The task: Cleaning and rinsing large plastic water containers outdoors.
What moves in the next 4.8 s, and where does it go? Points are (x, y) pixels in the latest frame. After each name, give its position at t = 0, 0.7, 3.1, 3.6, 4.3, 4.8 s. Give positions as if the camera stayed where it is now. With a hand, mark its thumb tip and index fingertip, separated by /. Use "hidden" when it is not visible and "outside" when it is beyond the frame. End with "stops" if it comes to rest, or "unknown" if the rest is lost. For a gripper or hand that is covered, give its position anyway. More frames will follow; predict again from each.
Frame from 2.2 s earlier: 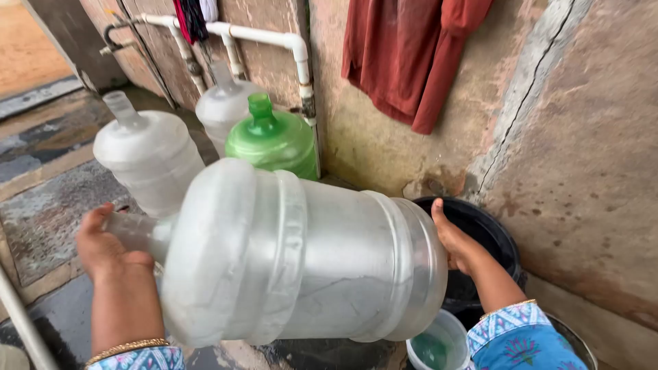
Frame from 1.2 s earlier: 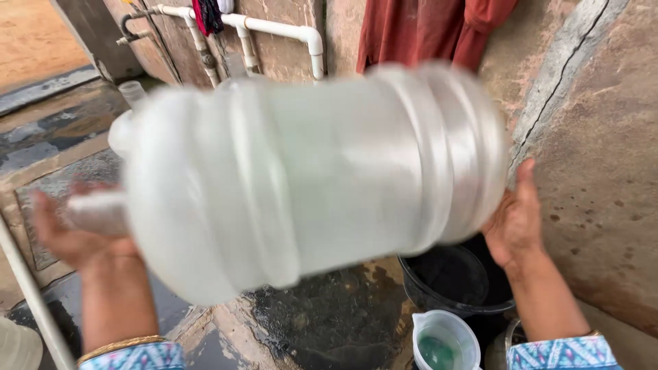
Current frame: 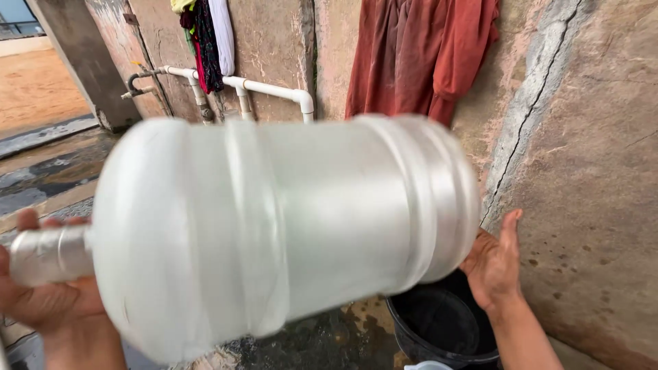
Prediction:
large clear plastic water jug: (278, 231) (287, 230) (321, 240) (297, 277) (296, 265) (301, 298)
left hand: (98, 245)/(101, 245) (57, 254)/(69, 248) (40, 250)/(49, 226) (88, 258)/(97, 253) (35, 253)/(44, 240) (120, 258)/(124, 260)
right hand: (516, 214)/(443, 223) (533, 229)/(456, 229) unknown

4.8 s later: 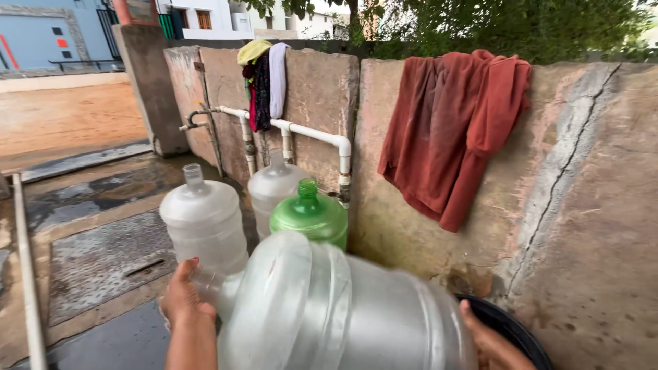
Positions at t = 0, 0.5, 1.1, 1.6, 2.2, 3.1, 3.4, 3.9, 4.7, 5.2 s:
large clear plastic water jug: (339, 313) (357, 290) (340, 267) (332, 274) (322, 293) (289, 274) (329, 327) (345, 290) (333, 311) (345, 290)
left hand: (190, 258)/(191, 260) (195, 249)/(197, 249) (137, 272)/(147, 252) (141, 270)/(154, 258) (148, 276)/(162, 263) (110, 271)/(115, 272) (162, 275)/(158, 276) (142, 271)/(141, 275) (153, 274)/(156, 272) (144, 265)/(143, 261)
right hand: (470, 300)/(445, 318) (515, 273)/(485, 288) (571, 281)/(505, 275) (529, 291)/(478, 306) (472, 279)/(472, 278) (532, 275)/(464, 273) (474, 288)/(460, 300) (533, 278)/(497, 273) (493, 290)/(469, 286) (536, 281)/(482, 278)

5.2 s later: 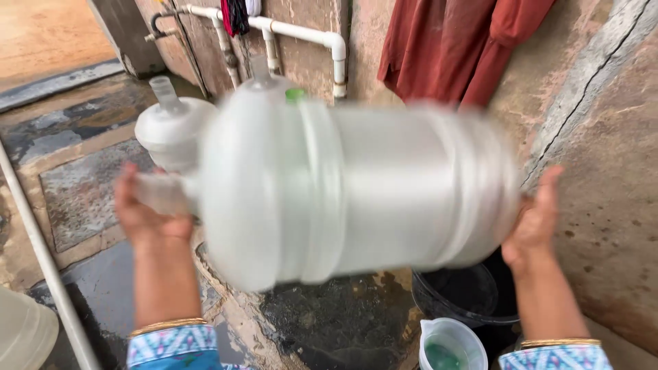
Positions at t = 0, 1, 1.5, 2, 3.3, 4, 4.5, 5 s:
large clear plastic water jug: (350, 190) (323, 235) (300, 252) (354, 273) (350, 280) (340, 301) (326, 310) (350, 300)
left hand: (131, 168)/(132, 166) (169, 162)/(158, 155) (334, 183)/(328, 172) (396, 237)/(389, 230) unknown
right hand: (557, 174)/(493, 178) (455, 221)/(440, 253) (396, 230)/(405, 226) (341, 263)/(364, 229) (323, 288)/(330, 237) (325, 281)/(327, 253) (315, 280)/(330, 247) (333, 257)/(353, 224)

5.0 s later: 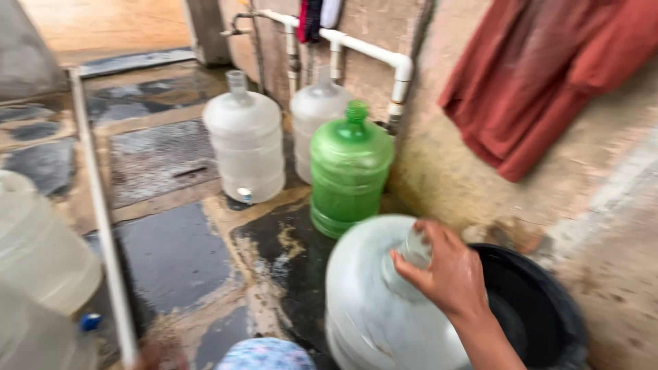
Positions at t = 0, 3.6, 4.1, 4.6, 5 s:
large clear plastic water jug: (401, 303) (425, 258) (421, 260) (396, 301) (405, 303)
right hand: (392, 257)/(416, 230) outside/(600, 254) outside/(596, 242) (549, 242)/(489, 249) (463, 237)/(413, 259)

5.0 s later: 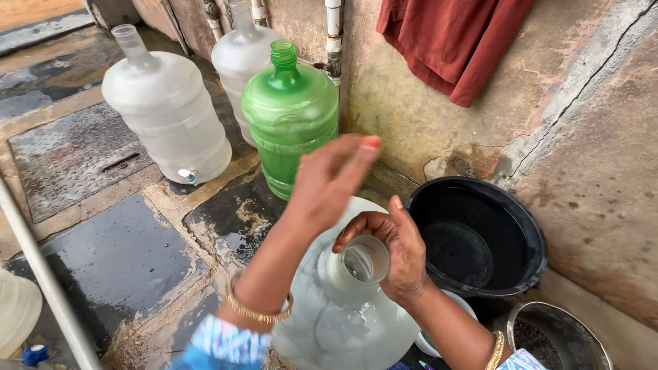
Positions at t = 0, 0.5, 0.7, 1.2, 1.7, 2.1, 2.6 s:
large clear plastic water jug: (344, 293) (335, 273) (338, 279) (361, 224) (341, 157) (327, 163) (313, 148)
left hand: (367, 150)/(365, 146) (248, 238)/(247, 246) unknown
right hand: (401, 200)/(349, 238) (329, 255)/(352, 215) (335, 240)/(357, 209) (531, 161)/(537, 157) (536, 146)/(525, 150) (511, 153)/(488, 170) (523, 166)/(504, 174)

